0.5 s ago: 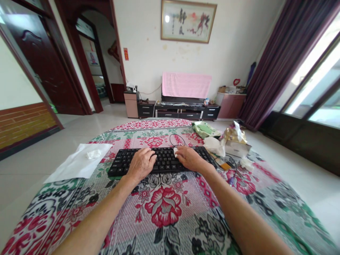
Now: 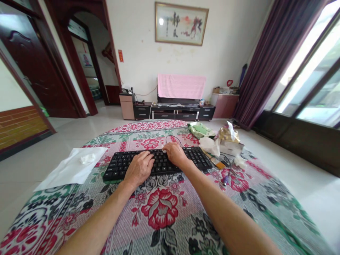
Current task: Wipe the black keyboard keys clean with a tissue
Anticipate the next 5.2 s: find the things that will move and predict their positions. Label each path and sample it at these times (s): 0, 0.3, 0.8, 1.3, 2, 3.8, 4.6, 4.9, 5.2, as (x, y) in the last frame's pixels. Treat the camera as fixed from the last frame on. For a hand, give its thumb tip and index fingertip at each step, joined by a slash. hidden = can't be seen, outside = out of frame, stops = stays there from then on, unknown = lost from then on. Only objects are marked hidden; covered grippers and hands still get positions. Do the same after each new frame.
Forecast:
white wiping tissue: (164, 150) (170, 149) (175, 148) (185, 148) (194, 148) (194, 148) (190, 153) (189, 155) (193, 155)
left hand: (153, 159)/(154, 155) (153, 160)/(154, 156) (154, 160)/(154, 155) (155, 162)/(156, 156) (160, 173)/(160, 163) stops
right hand: (168, 149)/(164, 151) (174, 150)/(169, 150) (180, 150)/(173, 149) (189, 148)/(184, 147) (197, 149)/(193, 148) (199, 150)/(193, 148) (194, 156)/(188, 154) (193, 156)/(187, 155) (196, 156)/(192, 155)

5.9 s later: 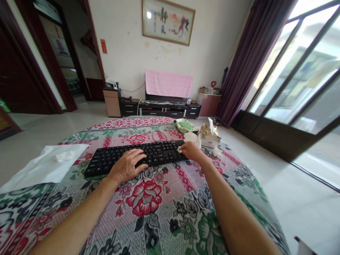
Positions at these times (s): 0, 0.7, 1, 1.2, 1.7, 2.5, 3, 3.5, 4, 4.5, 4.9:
white wiping tissue: (180, 149) (181, 146) (181, 146) (184, 149) (183, 145) (185, 145) (183, 143) (189, 153) (171, 146) (172, 150) (179, 148)
left hand: (146, 165)/(146, 156) (146, 166)/(145, 156) (146, 166)/(146, 156) (146, 166)/(146, 156) (148, 165)/(153, 159) (161, 161)/(161, 153) (161, 161)/(160, 153) (161, 162)/(160, 153) (178, 151)/(174, 147) (170, 150)/(174, 142) (178, 148)/(181, 146)
right hand: (184, 151)/(179, 150) (184, 148)/(180, 147) (184, 149)/(179, 147) (187, 150)/(182, 149) (186, 147)/(181, 146) (188, 147)/(184, 145) (187, 144)/(183, 142) (192, 153)/(189, 154) (170, 145)/(174, 147) (187, 153)/(181, 146) (186, 159)/(182, 149)

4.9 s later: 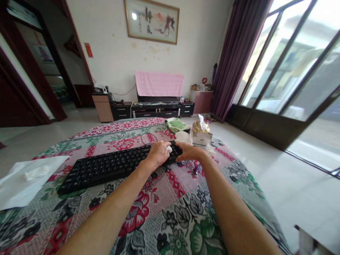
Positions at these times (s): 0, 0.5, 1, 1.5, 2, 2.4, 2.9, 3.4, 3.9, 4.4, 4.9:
white wiping tissue: (169, 149) (175, 151) (176, 154) (166, 159) (157, 158) (161, 154) (161, 151) (156, 152) (159, 148) (158, 145) (150, 147)
left hand: (167, 150)/(171, 147) (173, 150)/(174, 153) (175, 153)/(175, 156) (164, 157)/(166, 161) (154, 158)/(159, 160) (157, 155)/(160, 157) (159, 150)/(161, 153) (153, 153)/(156, 152) (154, 149)/(159, 149) (154, 145)/(159, 145) (143, 147)/(150, 147)
right hand: (177, 161)/(172, 150) (179, 161)/(173, 151) (180, 161)/(173, 152) (180, 162)/(174, 151) (172, 163)/(168, 149) (172, 163)/(167, 149) (172, 163)/(168, 149) (165, 163)/(164, 149) stops

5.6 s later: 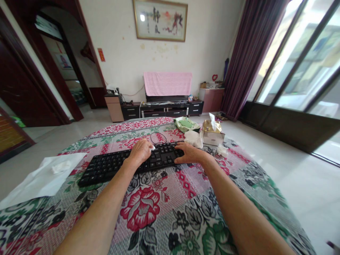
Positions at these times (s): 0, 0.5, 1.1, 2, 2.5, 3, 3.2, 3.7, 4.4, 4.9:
white wiping tissue: (153, 148) (156, 151) (162, 155) (166, 158) (171, 159) (172, 159) (171, 159) (165, 157) (154, 161) (153, 163)
left hand: (149, 148)/(154, 148) (150, 151)/(156, 151) (156, 153)/(162, 155) (162, 157)/(165, 160) (168, 158)/(170, 162) (169, 160)/(170, 162) (167, 157)/(170, 161) (160, 156)/(166, 157) (150, 161)/(154, 164) (148, 163)/(154, 165)
right hand: (175, 162)/(173, 148) (175, 162)/(173, 148) (176, 163)/(172, 149) (177, 164)/(173, 149) (177, 165)/(173, 148) (178, 164)/(173, 148) (179, 165)/(173, 148) (180, 165)/(173, 149) (171, 168)/(165, 151) (170, 165)/(165, 151)

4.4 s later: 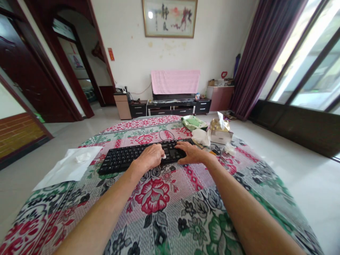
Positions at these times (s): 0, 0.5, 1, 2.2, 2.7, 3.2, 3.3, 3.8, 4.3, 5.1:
white wiping tissue: (164, 156) (162, 158) (158, 160) (166, 152) (164, 150) (164, 147) (164, 148) (165, 146) (164, 144) (156, 141)
left hand: (160, 156)/(163, 159) (158, 157)/(163, 160) (154, 158)/(160, 160) (163, 153)/(166, 157) (161, 151)/(165, 154) (162, 148)/(165, 150) (162, 148)/(165, 150) (162, 146)/(166, 147) (160, 144)/(165, 145) (152, 142)/(158, 142)
right hand: (179, 163)/(173, 148) (178, 161)/(173, 147) (177, 160)/(174, 148) (170, 161)/(169, 148) stops

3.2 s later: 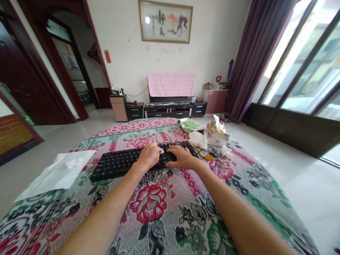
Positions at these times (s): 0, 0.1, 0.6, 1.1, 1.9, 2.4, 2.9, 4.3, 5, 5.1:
white wiping tissue: (161, 151) (161, 151) (162, 149) (161, 148) (153, 144) (155, 146) (149, 147) (146, 149) (140, 155) (141, 154)
left hand: (159, 152)/(162, 154) (158, 152)/(162, 153) (159, 150)/(163, 150) (156, 148)/(162, 149) (148, 145)/(154, 145) (149, 148)/(156, 149) (147, 148)/(150, 150) (142, 150)/(147, 151) (135, 155)/(142, 156) (136, 154)/(142, 155)
right hand: (166, 166)/(165, 151) (166, 166)/(165, 152) (166, 166)/(165, 152) (166, 166)/(165, 152) (166, 165)/(165, 152) (166, 165)/(166, 151) (154, 161)/(155, 150) (157, 157)/(155, 152) stops

